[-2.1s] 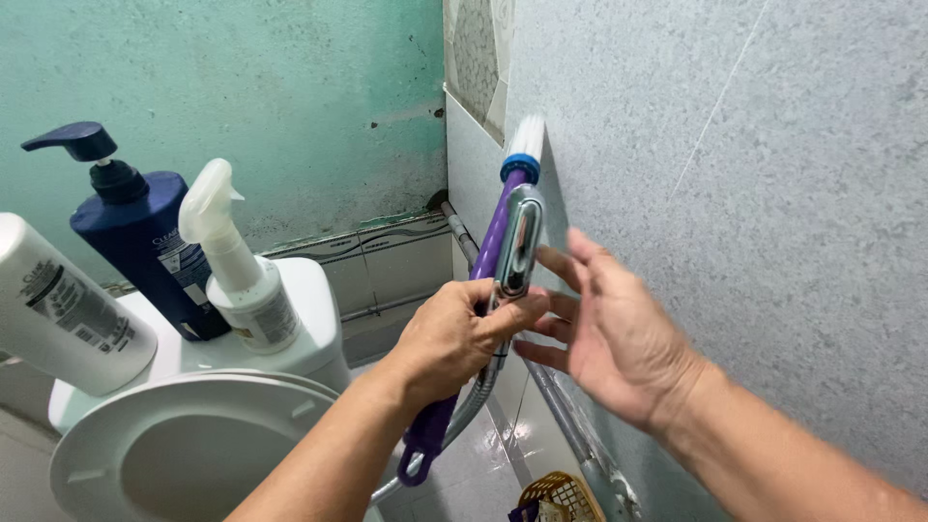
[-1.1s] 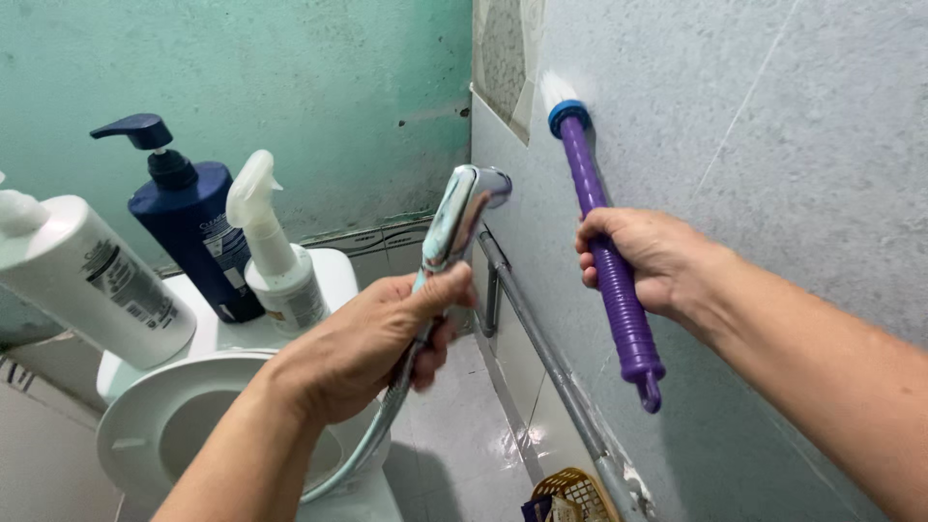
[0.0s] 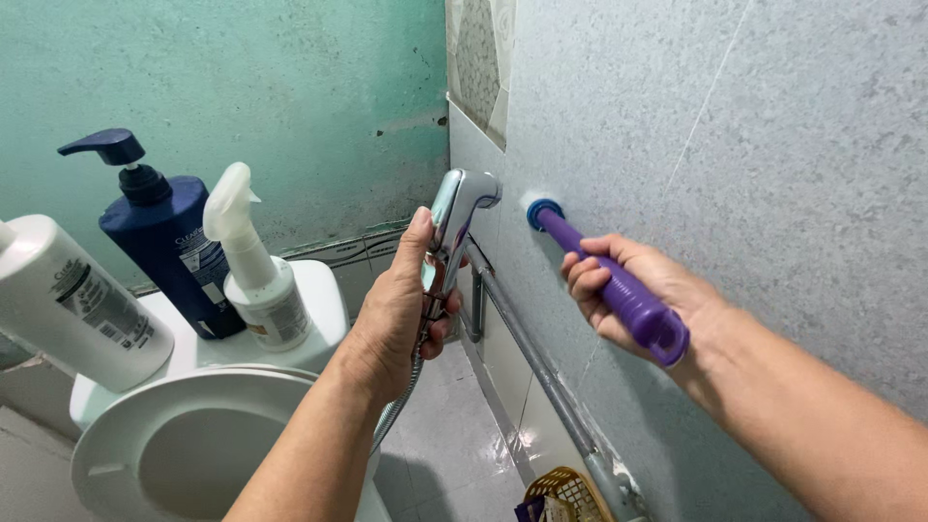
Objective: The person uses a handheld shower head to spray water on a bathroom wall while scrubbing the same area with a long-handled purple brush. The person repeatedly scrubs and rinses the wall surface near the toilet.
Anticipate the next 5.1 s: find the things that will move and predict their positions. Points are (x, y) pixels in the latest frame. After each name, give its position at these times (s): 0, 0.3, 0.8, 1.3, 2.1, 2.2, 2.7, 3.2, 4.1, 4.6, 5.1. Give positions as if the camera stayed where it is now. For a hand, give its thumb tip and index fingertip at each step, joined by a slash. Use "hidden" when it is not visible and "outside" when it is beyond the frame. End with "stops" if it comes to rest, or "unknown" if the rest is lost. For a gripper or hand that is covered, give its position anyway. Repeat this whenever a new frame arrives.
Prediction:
purple long-handled brush with white bristles: (597, 267) (614, 212) (612, 250) (607, 272) (602, 342) (607, 320) (613, 307) (619, 316) (479, 274) (495, 265) (495, 244)
chrome handheld shower sprayer with hose: (451, 236) (459, 238) (454, 229) (459, 232) (460, 235) (462, 234) (463, 243) (473, 249) (530, 269) (550, 263) (561, 272)
left hand: (418, 216)/(466, 274) (430, 216)/(476, 279) (421, 206)/(472, 269) (428, 211)/(477, 269) (429, 214)/(476, 276) (430, 218)/(479, 277) (435, 222)/(482, 282) (446, 226)/(491, 288) (516, 256)/(531, 320) (522, 253)/(539, 304) (510, 256)/(528, 289)
right hand: (579, 235)/(564, 265) (601, 189)/(580, 215) (602, 213)/(574, 244) (595, 245)/(581, 271) (574, 352)/(577, 353) (581, 348)/(586, 341) (585, 374)/(592, 363) (593, 396)/(599, 388) (518, 344)/(517, 312) (544, 260)/(511, 273) (534, 261)/(504, 279)

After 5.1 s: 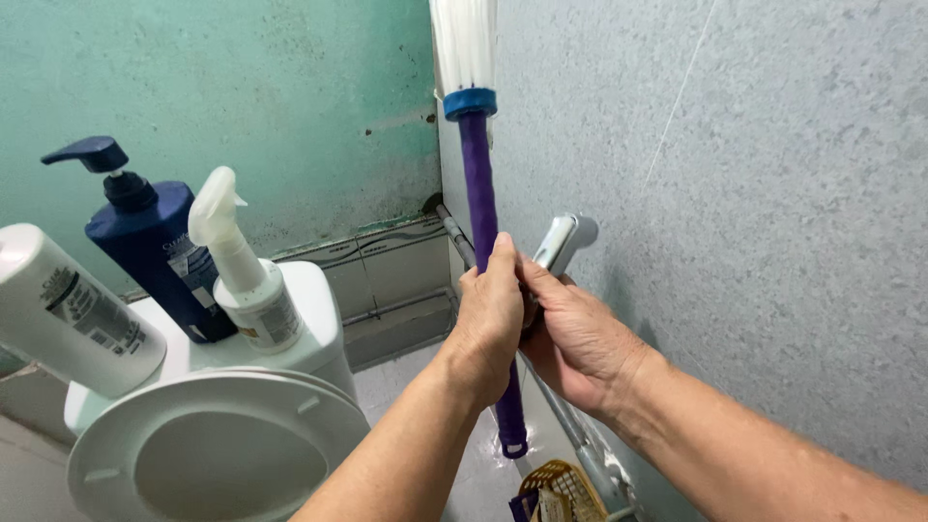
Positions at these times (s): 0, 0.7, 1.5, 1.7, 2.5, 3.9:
purple long-handled brush with white bristles: (486, 235) (459, 292) (477, 336) (486, 353) (496, 360) (504, 363)
chrome handheld shower sprayer with hose: (551, 261) (565, 288) (571, 296) (581, 300) (590, 318) (589, 309)
left hand: (500, 246)/(520, 279) (460, 311)/(458, 306) (503, 293)/(514, 325) (513, 313)/(522, 346) (525, 325)/(530, 363) (527, 331)/(531, 363)
right hand: (524, 250)/(495, 269) (537, 289)/(542, 284) (538, 306)/(547, 291) (549, 313)/(558, 294) (558, 329)/(564, 313) (558, 330)/(560, 306)

